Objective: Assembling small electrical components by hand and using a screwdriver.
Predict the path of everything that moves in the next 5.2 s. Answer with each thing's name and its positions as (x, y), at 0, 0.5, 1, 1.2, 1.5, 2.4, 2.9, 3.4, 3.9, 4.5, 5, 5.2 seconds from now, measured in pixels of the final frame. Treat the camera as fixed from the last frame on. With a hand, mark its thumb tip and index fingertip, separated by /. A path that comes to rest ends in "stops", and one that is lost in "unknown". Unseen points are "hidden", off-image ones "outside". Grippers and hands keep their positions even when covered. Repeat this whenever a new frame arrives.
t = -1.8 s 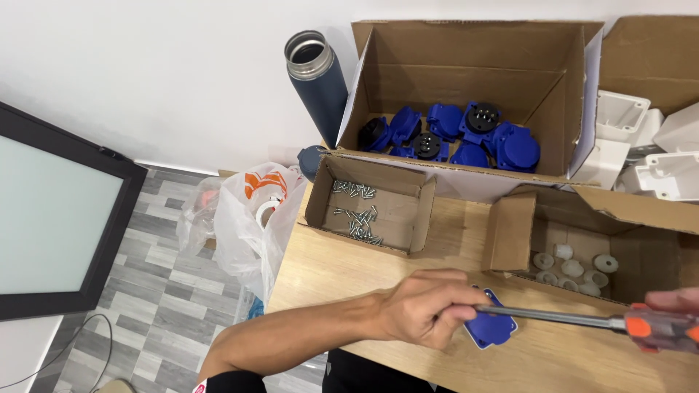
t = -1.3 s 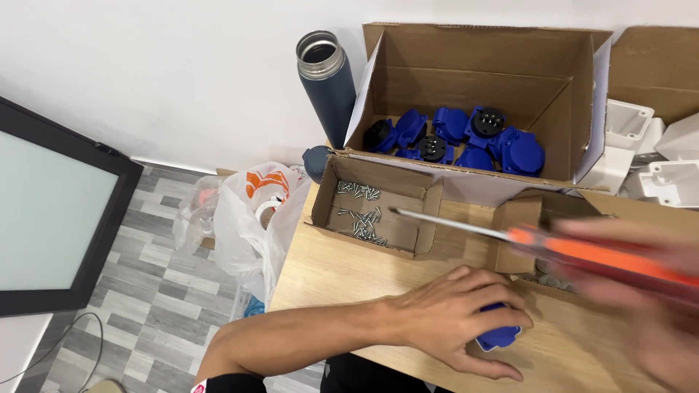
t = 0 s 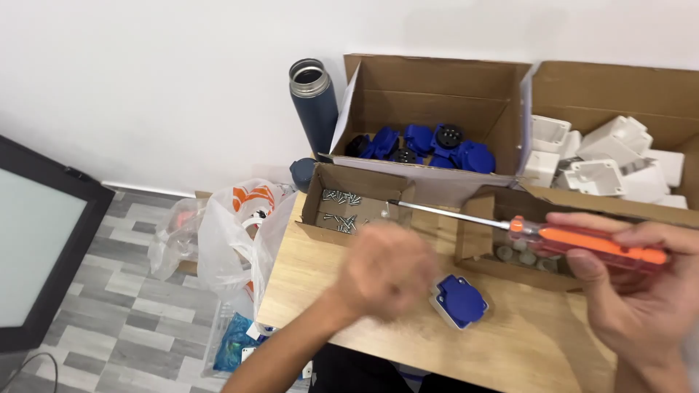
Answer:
orange-handled screwdriver: (530, 229) (522, 280) (519, 377) outside outside outside outside outside (386, 355) (466, 333) (500, 319) (498, 342)
blue socket on white housing: (460, 301) (460, 301) (460, 301) (460, 301) (460, 301) (460, 301) (460, 301) (460, 301) (468, 314) stops
left hand: (425, 273)/(428, 253) (388, 233)/(391, 223) (385, 327)/(380, 320) (386, 355)/(383, 349) (385, 365)/(383, 357) outside outside outside/(378, 391) (399, 364)/(321, 355) (488, 360)/(486, 304) (507, 330)/(471, 315) (433, 326)/(489, 341)
right hand: (580, 252)/(626, 241) (567, 310)/(612, 305) outside outside outside outside outside (461, 358)/(469, 304) (440, 334)/(471, 287) stops

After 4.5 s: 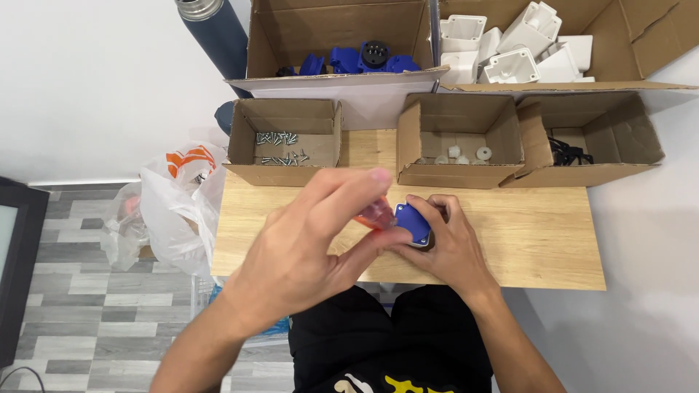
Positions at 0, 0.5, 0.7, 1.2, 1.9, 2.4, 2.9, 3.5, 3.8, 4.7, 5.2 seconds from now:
orange-handled screwdriver: (375, 215) (392, 186) (397, 212) (417, 189) (406, 166) (399, 150) hidden hidden hidden hidden hidden
blue socket on white housing: (413, 226) (413, 226) (413, 227) (418, 237) (412, 230) (416, 235) (425, 248) (419, 239) (424, 245) (422, 241) (420, 240)
left hand: (402, 238)/(385, 180) (401, 196)/(365, 188) (333, 208)/(391, 213) (365, 227)/(413, 227) (363, 202)/(383, 214) (438, 207)/(399, 182) (343, 241)/(404, 266) (397, 210)/(417, 205) (357, 243)/(414, 255) (372, 223)/(433, 231) (382, 208)/(415, 208)

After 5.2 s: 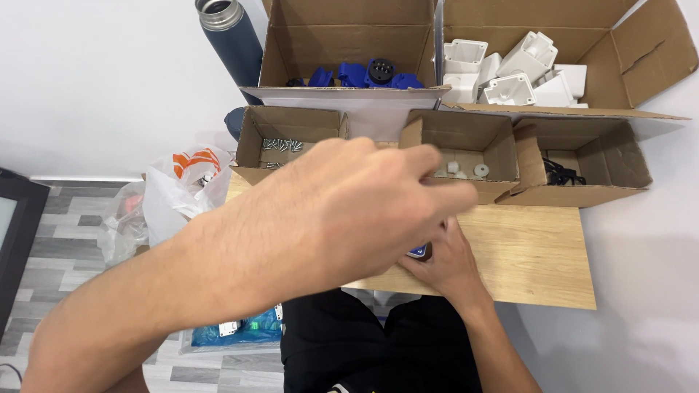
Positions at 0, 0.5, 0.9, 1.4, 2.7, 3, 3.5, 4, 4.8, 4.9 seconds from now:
orange-handled screwdriver: hidden (437, 179) (431, 187) hidden hidden (426, 222) (416, 210) (398, 182) (413, 204) (416, 204)
blue socket on white housing: (418, 251) (421, 247) (420, 252) hidden (417, 251) (401, 227) (407, 243) stops
left hand: (387, 212)/(418, 213) (405, 247)/(440, 214) (377, 214)/(436, 207) (386, 219)/(419, 201) (364, 228)/(419, 237) (440, 253)/(438, 217) (398, 210)/(446, 185) (423, 203)/(417, 134) (389, 209)/(451, 178) (409, 229)/(451, 173)
right hand: (397, 254)/(415, 220) (402, 256)/(416, 210) (397, 255)/(416, 216) (405, 255)/(419, 240) (399, 253)/(414, 217) stops

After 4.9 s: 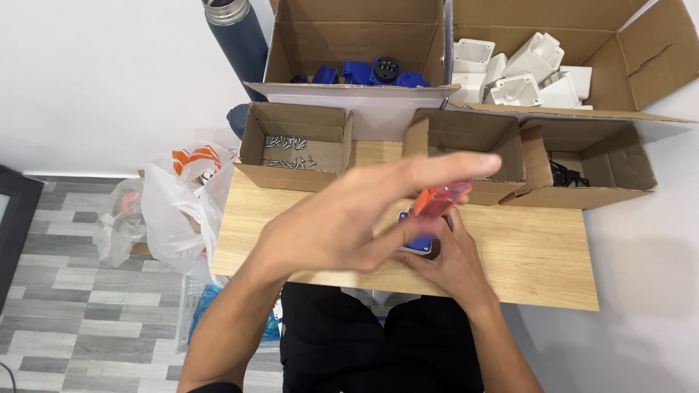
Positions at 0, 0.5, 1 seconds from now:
orange-handled screwdriver: (435, 202) (381, 222) (324, 244)
left hand: (425, 228)/(474, 171) (402, 236)/(403, 190) (348, 245)/(309, 263)

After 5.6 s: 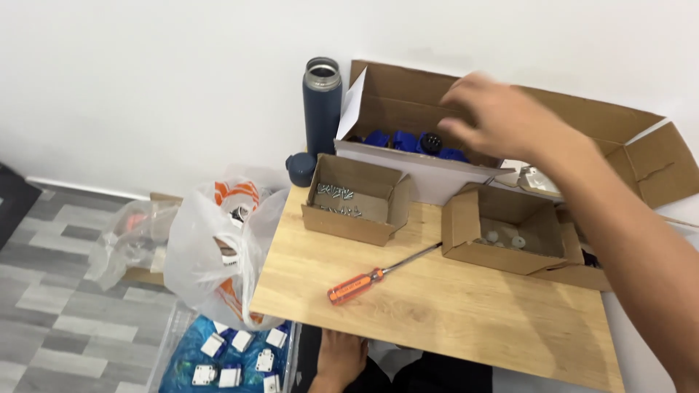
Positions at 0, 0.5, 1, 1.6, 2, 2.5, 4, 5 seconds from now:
blue socket with black terminal back: (430, 144) (433, 151) (432, 153) (453, 234) (438, 364) (425, 322) (431, 316) (442, 309)
black gasket: hidden hidden hidden hidden hidden hidden (617, 252) (507, 306)
right hand: (445, 130)/(444, 110) (424, 168)/(428, 140) (432, 150)/(421, 134) (466, 257)/(455, 223) (453, 384)/(440, 359) (561, 300)/(555, 278) (616, 251)/(613, 245) (519, 308)/(498, 298)

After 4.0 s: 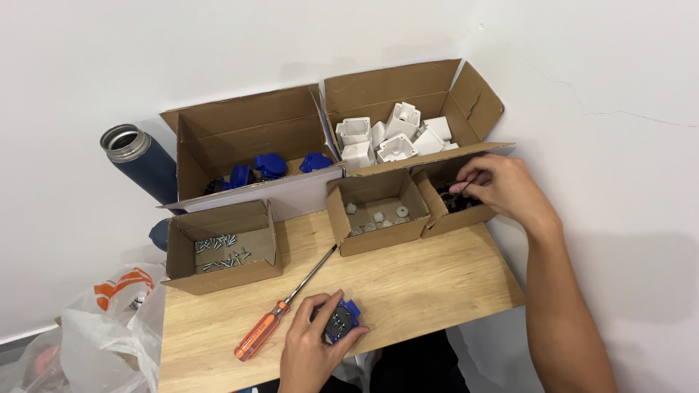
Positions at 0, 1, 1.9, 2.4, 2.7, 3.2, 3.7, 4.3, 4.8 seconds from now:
blue socket with black terminal back: (340, 321) (338, 313) (350, 314) stops
black gasket: (463, 189) (389, 282) (368, 289) (339, 306) stops
left hand: (366, 329)/(340, 293) (341, 330)/(335, 289) (354, 333)/(334, 293) (354, 334)/(331, 292) (353, 334)/(331, 294) (352, 334)/(331, 293) (349, 332)/(329, 297) (348, 330)/(332, 298) (343, 327)/(339, 317)
right hand: (463, 188)/(458, 184) (400, 279)/(378, 280) (371, 290)/(364, 283) (354, 319)/(342, 310) (355, 327)/(345, 305) (356, 328)/(347, 304) (360, 329)/(349, 300) (357, 327)/(349, 302) (360, 321)/(354, 311)

